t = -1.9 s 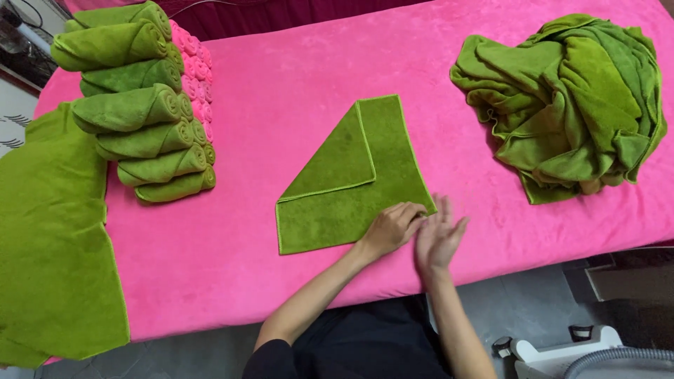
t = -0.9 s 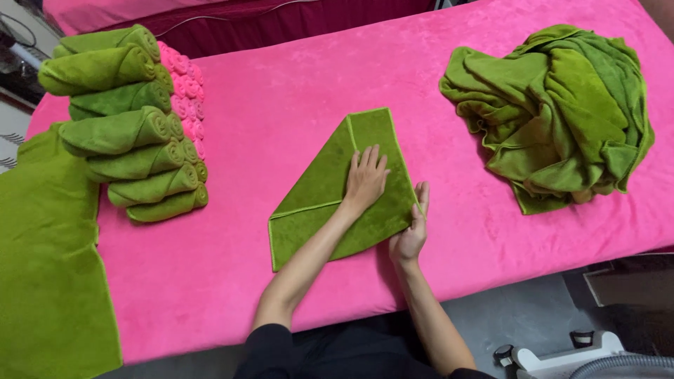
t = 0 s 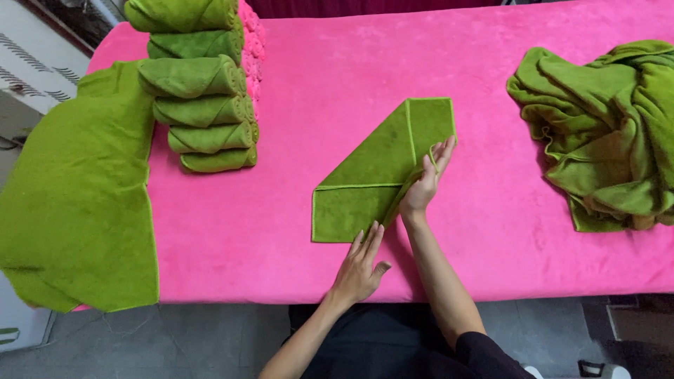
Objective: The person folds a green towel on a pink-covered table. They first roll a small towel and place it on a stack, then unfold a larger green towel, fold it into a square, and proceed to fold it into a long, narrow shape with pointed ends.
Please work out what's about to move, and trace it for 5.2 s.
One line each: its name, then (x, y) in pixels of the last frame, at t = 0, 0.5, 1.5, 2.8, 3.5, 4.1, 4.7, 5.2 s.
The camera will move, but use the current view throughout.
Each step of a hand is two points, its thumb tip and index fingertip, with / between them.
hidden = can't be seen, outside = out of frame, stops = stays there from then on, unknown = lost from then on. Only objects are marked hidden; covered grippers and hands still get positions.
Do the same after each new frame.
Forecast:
left hand: (392, 268)/(384, 226) (387, 269)/(375, 234) (364, 140)/(364, 137) (367, 175)/(364, 168) (424, 202)/(402, 167) (419, 179)/(401, 153) (423, 192)/(406, 164) (424, 193)/(406, 165)
right hand: (426, 159)/(456, 139) (394, 142)/(413, 124) (437, 113)/(443, 100) (375, 177)/(376, 148) (394, 156)/(395, 128) (410, 149)/(413, 132) stops

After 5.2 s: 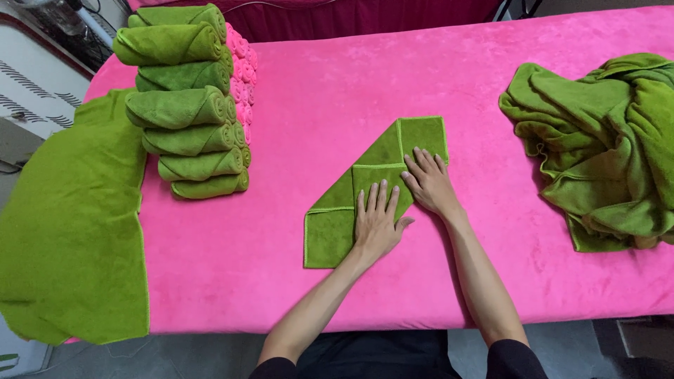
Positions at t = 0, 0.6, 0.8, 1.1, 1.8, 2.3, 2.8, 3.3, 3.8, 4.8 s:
left hand: (415, 219)/(397, 188) (375, 190)/(360, 169) (382, 221)/(369, 196) (382, 264)/(367, 235) (374, 280)/(361, 238) (351, 254)/(360, 237) (352, 258)/(358, 243) (357, 258)/(360, 248) (356, 258)/(358, 247) (361, 254)/(363, 246)
right hand: (401, 173)/(402, 156) (399, 174)/(402, 157) (399, 174)/(401, 157) (398, 180)/(398, 160) (387, 212)/(384, 193) (393, 224)/(381, 193) (398, 210)/(387, 186) (400, 199)/(396, 188) stops

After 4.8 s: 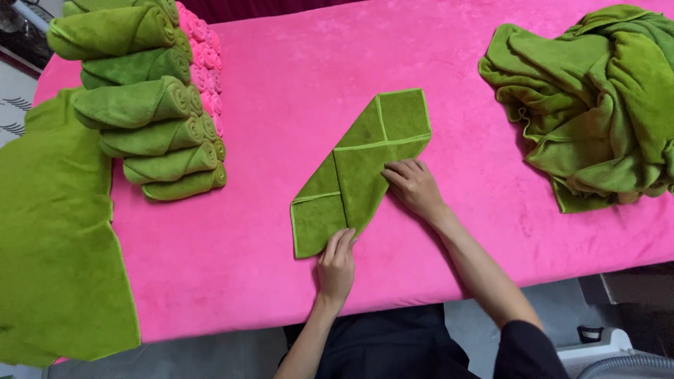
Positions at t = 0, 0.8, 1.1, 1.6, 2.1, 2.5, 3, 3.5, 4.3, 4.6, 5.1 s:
small green towel: (360, 173) (306, 170) (338, 183) (349, 174) (349, 181) (347, 183) (348, 182) (356, 178) (356, 189) (360, 186) (361, 182)
left hand: (353, 240)/(355, 232) (309, 76)/(308, 68) (355, 100)/(356, 100) (326, 145)/(317, 133) (357, 266)/(347, 243) (367, 270)/(367, 257) (372, 283)/(373, 270) (328, 191)/(325, 182) (340, 84)/(339, 85) (323, 84)/(323, 81) (320, 167)/(319, 149)
right hand: (391, 178)/(384, 172) (341, 172)/(340, 172) (353, 166)/(354, 169) (366, 159)/(371, 167) (373, 160)/(377, 168) (370, 163)/(376, 160) (374, 163)/(379, 169) (369, 108)/(378, 101) (376, 101)/(373, 89) (377, 103)/(377, 89) (333, 151)/(347, 129)

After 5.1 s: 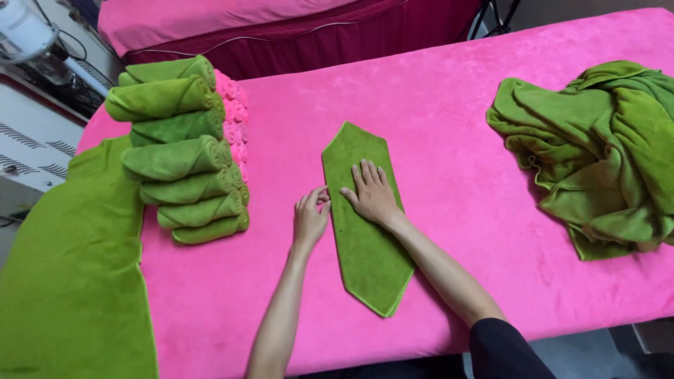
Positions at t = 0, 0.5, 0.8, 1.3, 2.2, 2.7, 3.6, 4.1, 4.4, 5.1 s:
left hand: (328, 204)/(327, 187) (329, 209)/(327, 186) (330, 211)/(327, 183) (324, 213)/(318, 184) (346, 170)/(334, 155) (343, 168)/(325, 149) (333, 166)/(325, 149) (331, 169)/(322, 147) (346, 166)/(344, 140) (351, 164)/(344, 144)
right hand: (340, 189)/(354, 168) (343, 189)/(364, 167) (341, 191)/(364, 168) (346, 185)/(371, 165) (357, 169)/(371, 147) (354, 160)/(366, 140) (324, 133)/(336, 118) (325, 123)/(334, 111) (349, 152)/(350, 135) (351, 157)/(356, 139)

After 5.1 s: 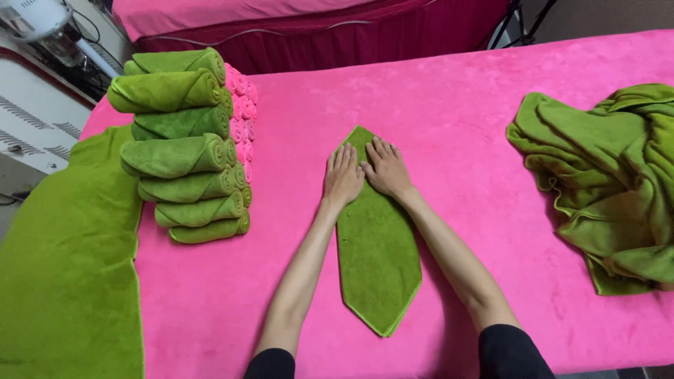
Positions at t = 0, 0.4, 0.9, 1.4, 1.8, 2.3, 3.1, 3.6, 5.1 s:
small green towel: (375, 230) (377, 224) (373, 223) (370, 226) (371, 225) (370, 226) (370, 223) (371, 219) (372, 213)
left hand: (360, 170)/(354, 148) (368, 188)/(365, 169) (367, 245)/(367, 222) (362, 308)/(371, 283) (357, 314)/(371, 286) (375, 313)/(380, 305) (380, 319)/(379, 304) (376, 299)/(376, 295) (376, 287)/(373, 274)
right hand: (361, 162)/(367, 144) (368, 182)/(372, 165) (379, 245)/(381, 219) (386, 295)/(382, 266) (407, 310)/(387, 280) (392, 311)/(389, 300) (392, 312)/(388, 303) (389, 296)/(392, 293) (395, 288)/(384, 276)

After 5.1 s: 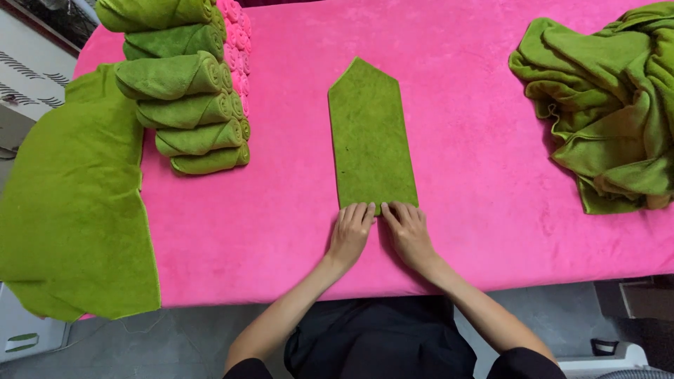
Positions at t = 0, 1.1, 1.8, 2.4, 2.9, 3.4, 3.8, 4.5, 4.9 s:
small green towel: (372, 147) (370, 139) (370, 133) (368, 130) (369, 126) (368, 123) (366, 119) stops
left hand: (375, 218)/(373, 206) (369, 201)/(372, 193) (371, 191)/(370, 181) (368, 183)/(368, 179) (367, 185)/(368, 169) (366, 170)/(365, 165) (364, 155)/(361, 149) (360, 160)/(361, 148) (357, 148)/(358, 140)
right hand: (394, 220)/(383, 209) (397, 203)/(383, 191) (392, 193)/(380, 185) (388, 177)/(384, 174) (387, 177)/(382, 167) (384, 165)/(382, 158) (378, 151)/(376, 146) (377, 150)/(377, 142) (370, 144)/(373, 141)

